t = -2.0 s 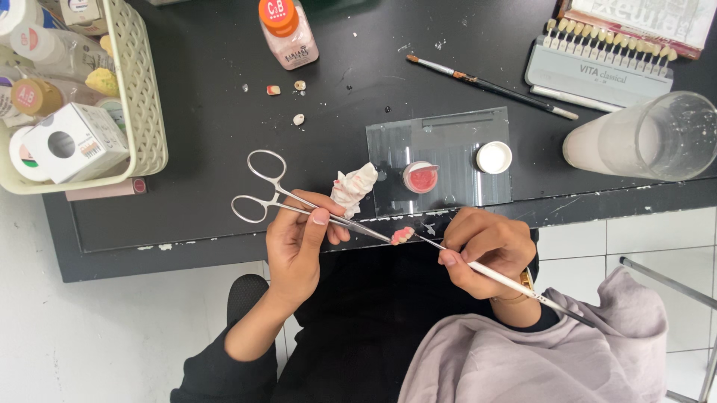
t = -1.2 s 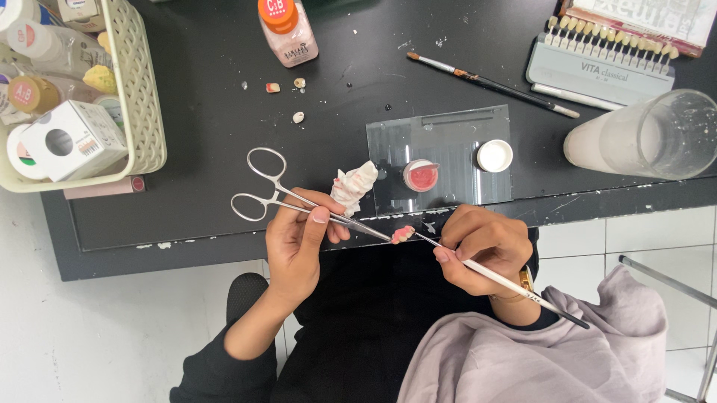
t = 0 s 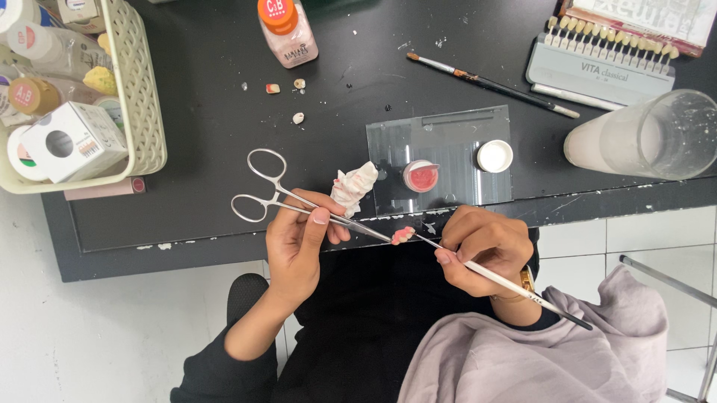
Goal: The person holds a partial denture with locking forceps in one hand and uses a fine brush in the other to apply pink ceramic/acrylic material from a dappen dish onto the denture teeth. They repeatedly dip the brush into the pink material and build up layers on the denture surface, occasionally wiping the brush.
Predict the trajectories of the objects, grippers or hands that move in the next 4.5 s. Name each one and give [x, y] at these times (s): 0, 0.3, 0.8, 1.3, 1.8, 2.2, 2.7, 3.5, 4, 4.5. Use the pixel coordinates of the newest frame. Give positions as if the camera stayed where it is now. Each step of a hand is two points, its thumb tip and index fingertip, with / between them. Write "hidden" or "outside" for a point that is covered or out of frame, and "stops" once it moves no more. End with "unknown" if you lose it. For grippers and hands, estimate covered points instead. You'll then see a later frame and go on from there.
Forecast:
white-handled fine brush: [503, 281] [500, 280] [501, 281] [504, 281] [504, 280] [508, 289] [498, 295] stops

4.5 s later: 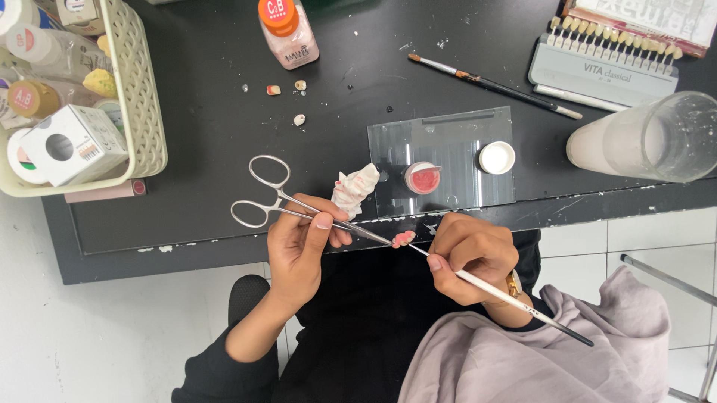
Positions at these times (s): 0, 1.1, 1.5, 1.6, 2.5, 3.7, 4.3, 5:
white-handled fine brush: [501, 294] [500, 292] [499, 293] [499, 293] [499, 292] [507, 294] [492, 294] [475, 301]

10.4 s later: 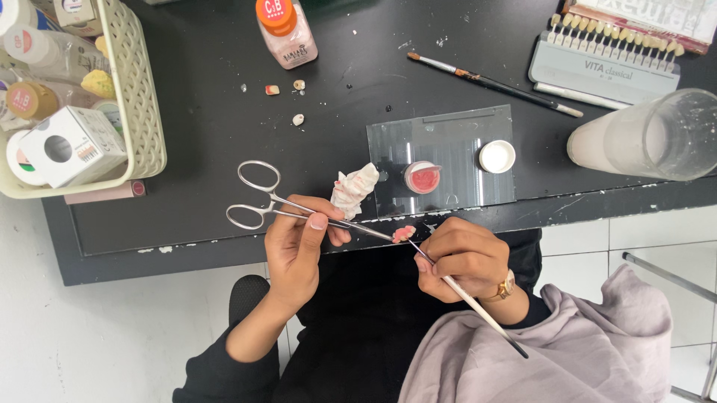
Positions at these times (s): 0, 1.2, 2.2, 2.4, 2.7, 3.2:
steel locking forceps: [306, 213] [307, 213] [287, 209] stops
pink partial denture: [403, 234] [404, 234] [392, 208] stops
white-handled fine brush: [468, 299] [477, 294] [435, 272] [431, 268] [433, 269] [439, 270]
left hand: [318, 217]/[334, 214] [319, 216]/[333, 214] [297, 211]/[310, 203] stops
right hand: [415, 254]/[437, 264] [428, 250]/[450, 262] [380, 239]/[393, 235] [372, 236]/[387, 227] [371, 234]/[388, 228] [379, 242]/[394, 232]

